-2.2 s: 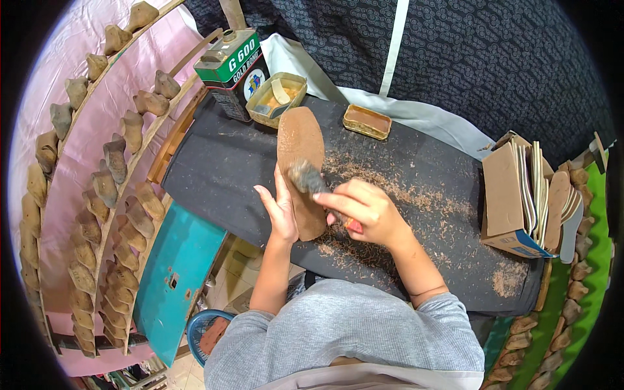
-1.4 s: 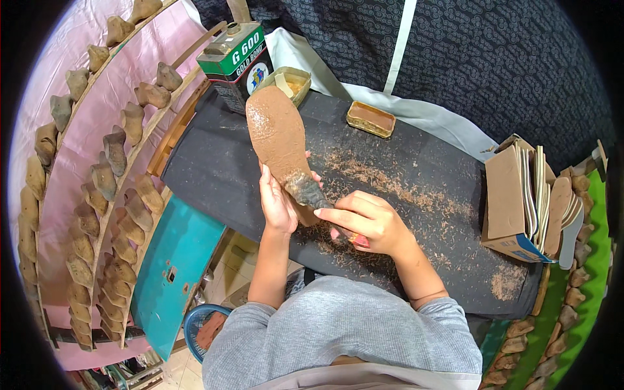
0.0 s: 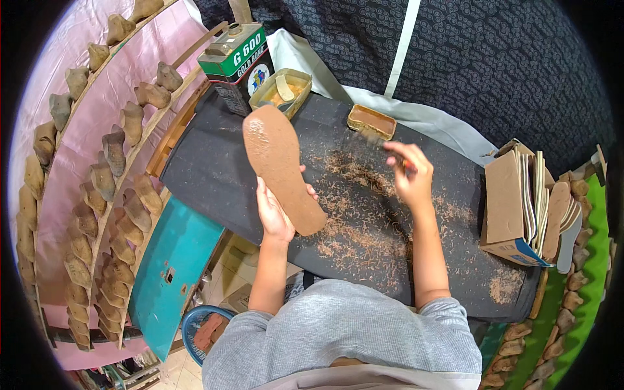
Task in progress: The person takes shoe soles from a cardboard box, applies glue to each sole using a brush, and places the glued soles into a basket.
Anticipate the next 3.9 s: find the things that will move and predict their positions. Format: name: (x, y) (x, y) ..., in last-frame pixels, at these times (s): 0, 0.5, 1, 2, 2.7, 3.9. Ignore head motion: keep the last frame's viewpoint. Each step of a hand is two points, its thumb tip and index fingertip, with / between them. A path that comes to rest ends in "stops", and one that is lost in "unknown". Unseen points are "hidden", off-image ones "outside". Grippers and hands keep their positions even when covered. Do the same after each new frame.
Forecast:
brown shoe sole: (281, 173) (303, 177) (315, 179) (306, 181) (309, 177) (316, 153)
red-handled glue brush: (385, 147) (390, 129) (350, 168) (340, 209) (344, 188) (359, 221)
left hand: (257, 177)/(286, 158) (264, 186)/(298, 168) (277, 187)/(309, 169) (270, 185)/(303, 167) (281, 178)/(315, 168) (294, 154)/(328, 146)
right hand: (391, 158)/(388, 145) (390, 133)/(391, 124) (352, 189)/(348, 166) (349, 225)/(340, 206) (353, 211)/(343, 192) (365, 235)/(357, 218)

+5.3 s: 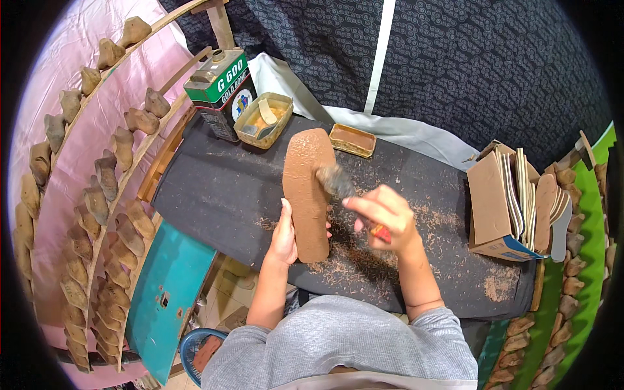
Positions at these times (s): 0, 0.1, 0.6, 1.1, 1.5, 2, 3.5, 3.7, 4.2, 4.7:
brown shoe sole: (308, 195) (307, 196) (302, 196) (284, 179) (263, 167) (256, 166) (320, 188) (330, 192) (315, 189) (322, 194)
red-handled glue brush: (352, 201) (352, 194) (354, 195) (326, 207) (322, 218) (318, 234) (366, 198) (363, 172) (340, 195) (368, 202)
left hand: (278, 198)/(316, 196) (278, 200)/(317, 199) (271, 199)/(312, 201) (253, 186)/(292, 176) (240, 172)/(272, 157) (234, 173)/(264, 155) (292, 185)/(333, 184) (301, 190)/(341, 192) (284, 187)/(319, 183) (295, 193)/(331, 192)
right hand: (353, 222)/(348, 203) (355, 214)/(350, 195) (356, 213)/(351, 196) (335, 227)/(323, 207) (326, 236)/(318, 218) (324, 246)/(316, 234) (363, 218)/(367, 199) (368, 191)/(360, 171) (347, 219)/(339, 198) (361, 222)/(368, 204)

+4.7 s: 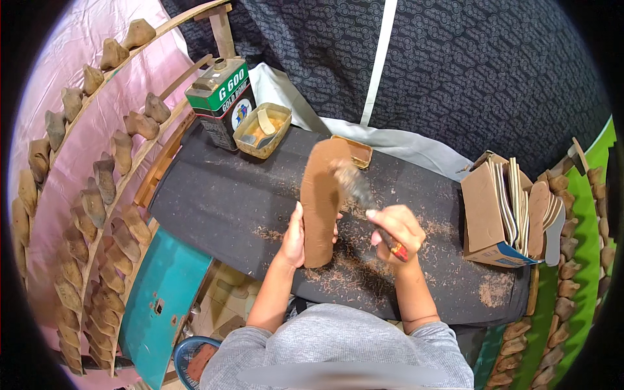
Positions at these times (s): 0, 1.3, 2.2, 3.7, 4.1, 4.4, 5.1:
brown shoe sole: (322, 203) (292, 179) (295, 204) (332, 236) (312, 322) (275, 375) outside
red-handled glue brush: (371, 209) (339, 252) (362, 153) (355, 154) stops
left hand: (296, 201)/(330, 201) (267, 178)/(305, 172) (271, 205)/(306, 199) (320, 256)/(297, 233) (315, 340)/(284, 325) (285, 386)/(256, 378) outside
right hand: (362, 229)/(369, 211) (339, 267)/(336, 253) (375, 161)/(365, 149) (344, 231)/(339, 222) (323, 316)/(316, 308) (281, 369)/(274, 363) outside

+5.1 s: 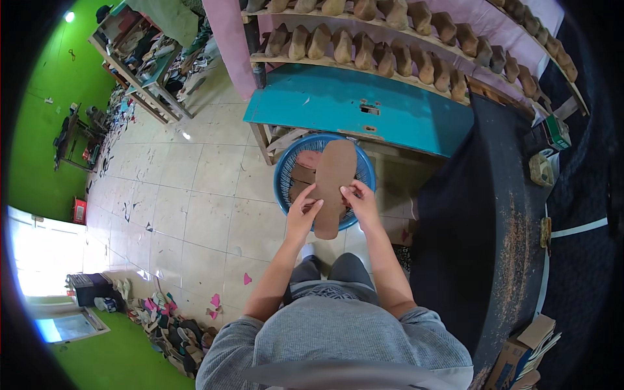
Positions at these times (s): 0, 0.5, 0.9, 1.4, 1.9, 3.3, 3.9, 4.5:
brown shoe sole: (333, 188) (306, 178) (302, 175) (306, 172) (306, 172) hidden hidden hidden
left hand: (324, 205)/(315, 186) (309, 197)/(297, 176) (304, 194)/(298, 178) (295, 187)/(294, 186) (369, 183)/(367, 181) (517, 336)/(516, 336) (515, 342)/(515, 341) (507, 344)/(506, 344)
right hand: (342, 189)/(343, 186) (312, 180)/(323, 169) (308, 177)/(317, 165) (339, 185)/(339, 187) (408, 229)/(410, 230) (511, 371)/(512, 372) (517, 367)/(520, 369) (518, 372)/(517, 373)

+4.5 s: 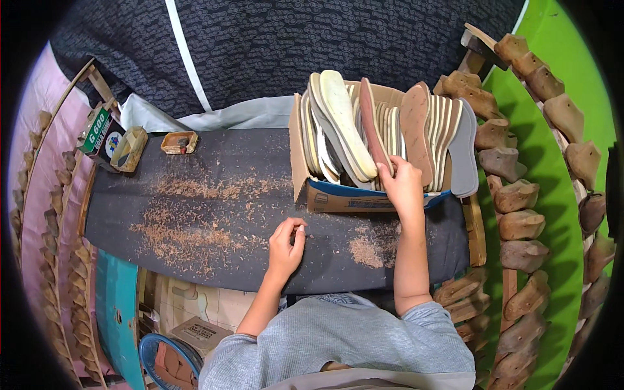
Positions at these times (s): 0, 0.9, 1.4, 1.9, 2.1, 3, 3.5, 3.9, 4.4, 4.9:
red-handled glue brush: (182, 146) (182, 146) (182, 146) (188, 144) (178, 147) (121, 193) (121, 185) (123, 190) (125, 193) (124, 209)
pink shoe sole: (373, 132) (179, 205) (135, 210) (133, 219) (132, 218) (143, 205) (142, 204) (139, 203) (135, 201) (137, 197)
left hand: (299, 227)/(302, 225) (165, 215)/(182, 200) (131, 215)/(144, 208) (126, 225)/(140, 222) (123, 224)/(139, 221) (122, 211)/(151, 208) (120, 211)/(150, 208) (115, 211)/(148, 207) (111, 209)/(145, 201) (111, 205)/(140, 189)
right hand: (383, 163)/(390, 158) (205, 222)/(205, 213) (193, 180)/(202, 168) (190, 149)/(188, 139) (182, 149)/(175, 142) (125, 207)/(118, 196) (125, 204)/(117, 194) (130, 209)/(119, 201) (134, 209)/(123, 204) (136, 225)/(122, 219)

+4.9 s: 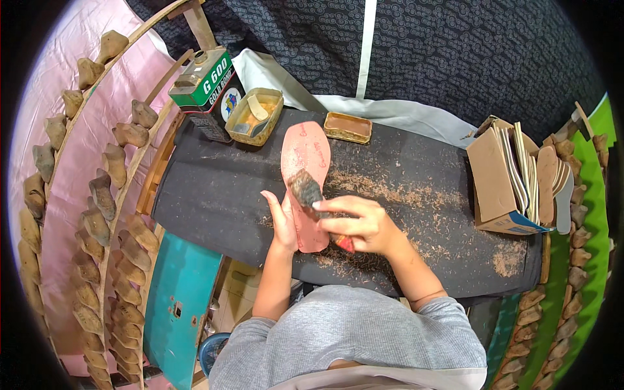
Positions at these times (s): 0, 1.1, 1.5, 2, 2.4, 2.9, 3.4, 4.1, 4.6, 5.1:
red-handled glue brush: (320, 210) (329, 236) (332, 237) (339, 204) (339, 233) (369, 205) (351, 189) (363, 164) (353, 169) (352, 170)
pink shoe sole: (306, 187) (265, 172) (266, 171) (302, 176) (283, 176) (322, 190) (323, 198) (315, 193) (320, 192) (308, 189)
left hand: (254, 193)/(305, 176) (242, 184)/(282, 169) (243, 181)/(280, 165) (271, 183)/(307, 170) (260, 184)/(301, 178) (290, 196)/(330, 200) (293, 197)/(329, 198) (288, 195)/(327, 203) (291, 194)/(330, 201) (283, 193)/(321, 201)
right hand: (341, 234)/(325, 226) (341, 250)/(327, 244) (346, 249)/(334, 244) (345, 225)/(339, 215) (349, 246)/(336, 239) (372, 213)/(369, 204) (348, 209)/(348, 196) (356, 181)/(358, 167) (360, 178)/(356, 166) (358, 181)/(352, 171)

